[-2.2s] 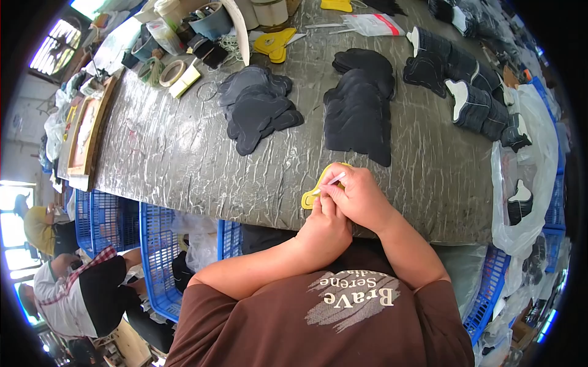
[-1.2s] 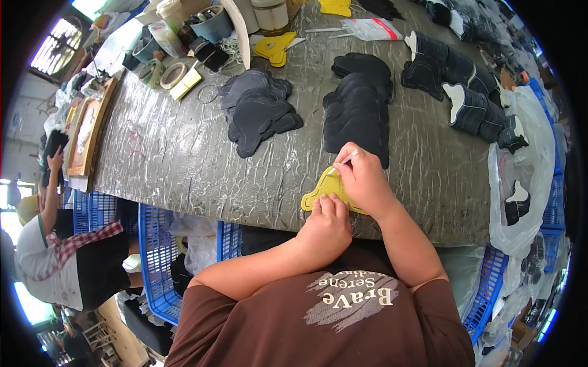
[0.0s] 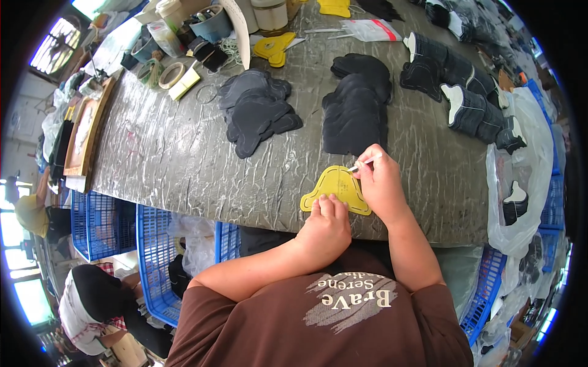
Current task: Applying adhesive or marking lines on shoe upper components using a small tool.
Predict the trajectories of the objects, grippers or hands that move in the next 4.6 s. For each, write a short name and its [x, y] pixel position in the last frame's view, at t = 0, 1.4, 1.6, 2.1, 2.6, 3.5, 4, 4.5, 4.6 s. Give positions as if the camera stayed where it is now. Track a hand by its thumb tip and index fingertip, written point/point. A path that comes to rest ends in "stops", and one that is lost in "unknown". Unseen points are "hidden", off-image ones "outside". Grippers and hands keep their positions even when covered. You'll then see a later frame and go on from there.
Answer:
white marking pen: [366, 161] [385, 205] [391, 212] [384, 216] [334, 210] [346, 200] [358, 196] [361, 197] [363, 199]
right hand: [358, 165]/[363, 163] [376, 205]/[381, 205] [382, 211]/[387, 211] [375, 214]/[382, 216] [326, 212]/[332, 207] [337, 201]/[343, 200] [349, 196]/[355, 196] [350, 198]/[358, 199] [353, 198]/[360, 199]

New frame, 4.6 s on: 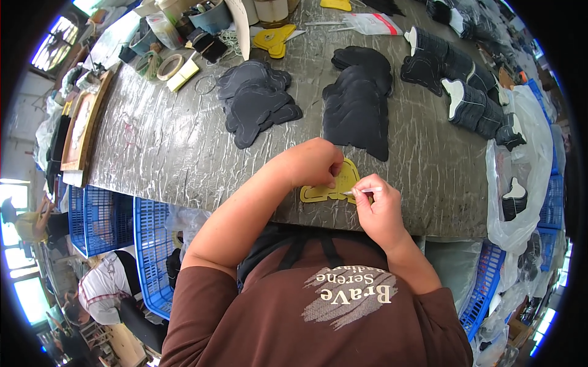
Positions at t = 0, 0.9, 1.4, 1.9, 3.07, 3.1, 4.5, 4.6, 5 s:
yellow pattern template: [338, 183] [336, 183] [261, 106] [332, 179] [332, 179] [332, 179] [316, 179] [321, 180] [329, 179]
white marking pen: [363, 191] [384, 149] [364, 182] [357, 196] [357, 199] [358, 199] [328, 172] [333, 166] [343, 152]
black shoe upper piece: hidden hidden [274, 122] [259, 115] stops
black shoe upper piece: [356, 131] [355, 132] [336, 171] hidden hidden hidden hidden hidden hidden
left hand: [327, 185]/[330, 175] [325, 173]/[332, 149] [247, 104]/[245, 102] [315, 192]/[315, 168] [310, 202]/[315, 190] [310, 202]/[316, 190] [342, 237]/[330, 199] [342, 236]/[331, 198] [342, 236]/[336, 194]
right hand: [353, 190]/[360, 191] [384, 163]/[386, 152] [356, 196]/[365, 181] [349, 208]/[357, 190] unknown

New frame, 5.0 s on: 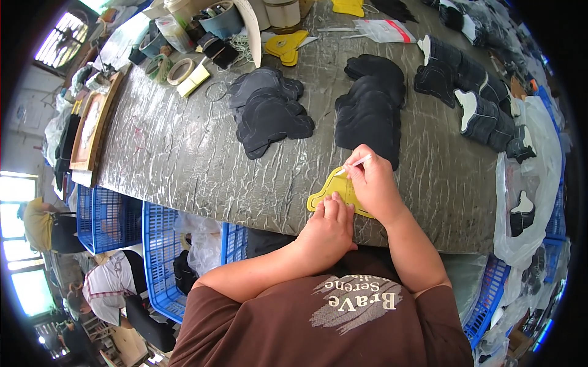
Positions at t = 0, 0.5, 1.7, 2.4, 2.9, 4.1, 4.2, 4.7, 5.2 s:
white marking pen: [355, 164] [367, 161] [386, 196] [390, 209] [393, 221] [333, 210] [346, 205] [368, 201] [377, 208]
right hand: [345, 166]/[351, 165] [358, 161]/[365, 162] [379, 194]/[382, 195] [383, 206]/[386, 207] [385, 219]/[390, 221] [327, 213]/[332, 211] [337, 207]/[345, 205] [358, 202]/[365, 202] [368, 208]/[374, 208]

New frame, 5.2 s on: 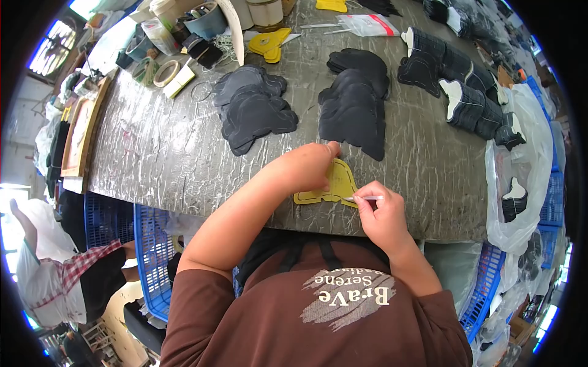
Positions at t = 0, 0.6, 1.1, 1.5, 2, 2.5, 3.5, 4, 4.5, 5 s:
yellow pattern template: [333, 184] [333, 184] [288, 130] [337, 176] [332, 177] [330, 177] [309, 182] [314, 180] [326, 179] [331, 177]
white marking pen: [365, 198] [382, 146] [366, 163] [362, 186] [358, 190] [357, 191] [321, 173] [324, 170] [331, 154] [344, 143]
black shoe upper piece: [352, 128] [352, 127] [343, 154] hidden hidden hidden hidden hidden hidden hidden
left hand: [321, 187]/[333, 157] [322, 176]/[330, 151] [273, 120]/[268, 113] [328, 181]/[324, 157] [309, 199]/[311, 184] [307, 200]/[309, 187] [344, 237]/[326, 195] stops
right hand: [355, 199]/[361, 199] [379, 159]/[381, 148] [361, 184]/[367, 171] [352, 205]/[360, 185] [350, 205]/[357, 188] [348, 204]/[356, 189] [318, 176]/[318, 175] [319, 172]/[323, 170] [325, 155]/[332, 153] [339, 141]/[345, 140]

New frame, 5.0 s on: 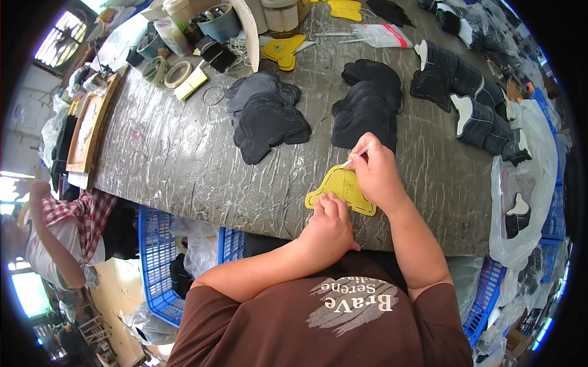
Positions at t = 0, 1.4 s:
white marking pen: [356, 156] [385, 198]
right hand: [351, 154]/[357, 153] [379, 196]/[384, 197]

